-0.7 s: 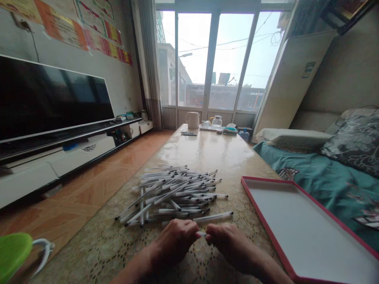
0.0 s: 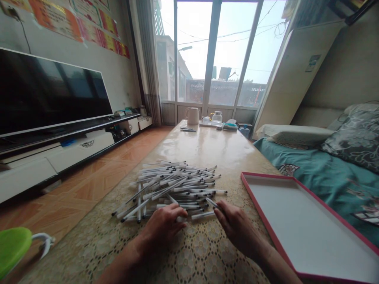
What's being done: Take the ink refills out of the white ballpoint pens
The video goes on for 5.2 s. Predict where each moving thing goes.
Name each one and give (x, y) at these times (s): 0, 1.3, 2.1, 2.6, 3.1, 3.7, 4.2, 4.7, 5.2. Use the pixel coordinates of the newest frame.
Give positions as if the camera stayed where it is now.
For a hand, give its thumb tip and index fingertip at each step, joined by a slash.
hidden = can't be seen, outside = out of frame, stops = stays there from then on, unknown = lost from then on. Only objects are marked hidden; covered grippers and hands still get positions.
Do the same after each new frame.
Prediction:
white ballpoint pen: (213, 204) (194, 207) (194, 207) (194, 207) (194, 206) (193, 205) (192, 204) (179, 195) (189, 214)
thin ink refill: hidden hidden hidden hidden hidden hidden hidden (223, 194) (234, 193)
left hand: (186, 222)/(188, 219) (185, 203)/(185, 203) (186, 203)/(186, 206) (187, 203)/(185, 205) (186, 203)/(186, 204) (185, 202)/(185, 204) (185, 201)/(183, 202) (173, 195)/(170, 196) (189, 214)/(184, 215)
right hand: (216, 209)/(215, 216) (216, 209)/(216, 224) (217, 208)/(215, 222) (215, 211)/(213, 214) (218, 206)/(214, 221) (214, 212)/(215, 216) (216, 211)/(218, 211) (240, 194)/(241, 199) (249, 198)/(248, 193)

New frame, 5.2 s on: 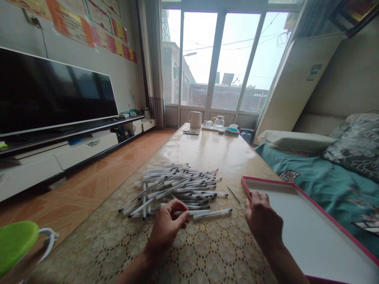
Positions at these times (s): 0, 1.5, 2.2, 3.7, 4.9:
white ballpoint pen: (192, 212) hidden hidden (191, 227) (191, 227)
white ballpoint pen: (213, 214) (200, 226) (203, 222) (196, 208) (196, 207)
left hand: (192, 212)/(188, 213) (196, 227)/(192, 233) (200, 217)/(187, 231) (192, 206)/(192, 206) (190, 204)/(190, 204)
right hand: (249, 201)/(249, 195) (208, 233)/(212, 241) (208, 231)/(214, 234) (220, 210)/(217, 224) (216, 212)/(217, 224)

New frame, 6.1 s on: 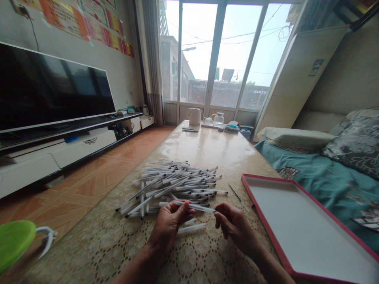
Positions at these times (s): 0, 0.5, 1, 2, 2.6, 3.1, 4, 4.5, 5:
white ballpoint pen: (189, 228) (189, 228) (189, 228) (189, 228) (189, 228) (189, 228) (189, 228) (188, 239) (188, 215)
white ballpoint pen: (195, 207) (195, 207) (195, 206) (198, 221) (191, 219) (191, 219) (191, 219) (191, 219) hidden
pile of white pens: (173, 185) (173, 185) (173, 185) (173, 185) (173, 185) (176, 184) (181, 172) stops
left hand: (190, 203)/(190, 203) (191, 203)/(190, 204) (191, 203)/(189, 202) (193, 223)/(197, 220) (148, 217)/(155, 192) (162, 216)/(168, 188) (174, 192)/(180, 172) (181, 271)/(196, 236) (179, 217)/(189, 214)
right hand: (214, 213)/(214, 217) (214, 211)/(214, 219) (214, 211)/(217, 217) (248, 199)/(246, 193) (208, 220)/(193, 195) (194, 213)/(182, 191) (198, 191)/(189, 176) (204, 199)/(199, 188) (190, 198)/(189, 196)

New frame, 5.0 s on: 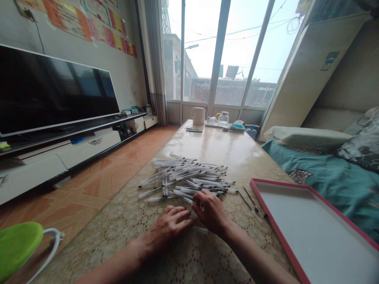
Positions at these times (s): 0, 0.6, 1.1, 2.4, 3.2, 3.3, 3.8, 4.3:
white ballpoint pen: (187, 198) (206, 198) (202, 206) (216, 205) (205, 218) (204, 216) (199, 213) (192, 222)
translucent pen cap: hidden (193, 192) (187, 202) hidden hidden hidden hidden hidden
left hand: (185, 226)/(195, 223) (188, 230)/(193, 230) (200, 211)/(198, 207) unknown
right hand: (196, 205)/(195, 203) (223, 207)/(222, 211) (220, 210)/(221, 218) (223, 210)/(228, 220) (217, 216)/(218, 230) (223, 210)/(225, 230) (217, 209)/(222, 230) (217, 225)/(218, 245)

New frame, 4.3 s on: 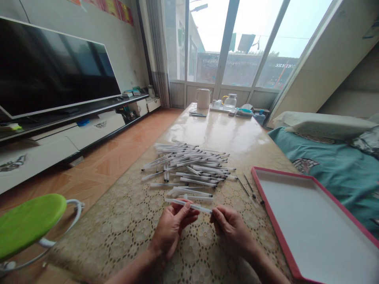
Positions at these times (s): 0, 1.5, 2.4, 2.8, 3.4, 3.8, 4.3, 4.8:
white ballpoint pen: (189, 205) (191, 204) (190, 203) (191, 203) (183, 198) (186, 200) stops
thin ink refill: hidden hidden hidden hidden (217, 200) (256, 184) (245, 184) (245, 184)
left hand: (192, 204)/(190, 204) (192, 204)/(190, 204) (191, 204)/(189, 204) (190, 204)/(188, 203) (184, 200)/(181, 198) (189, 202)/(185, 195) (178, 199)/(168, 186) (188, 205)/(186, 203)
right hand: (213, 210)/(213, 225) (212, 212)/(211, 214) (213, 212)/(213, 221) (212, 211)/(211, 215) (230, 201)/(231, 208) (268, 192)/(270, 191) (222, 201)/(217, 203) (209, 187)/(204, 189)

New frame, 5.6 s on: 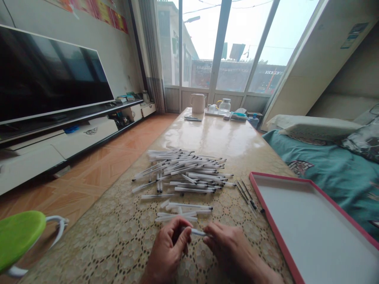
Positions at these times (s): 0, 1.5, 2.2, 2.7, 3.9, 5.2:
white ballpoint pen: (199, 233) (193, 218) (190, 219) stops
left hand: (194, 228)/(194, 235) (185, 216)/(185, 213) (185, 214)/(182, 215) stops
right hand: (209, 238)/(208, 241) (220, 221)/(219, 237) (212, 229)/(208, 226) (213, 226)/(210, 226) (213, 225)/(212, 229) (212, 223)/(215, 224)

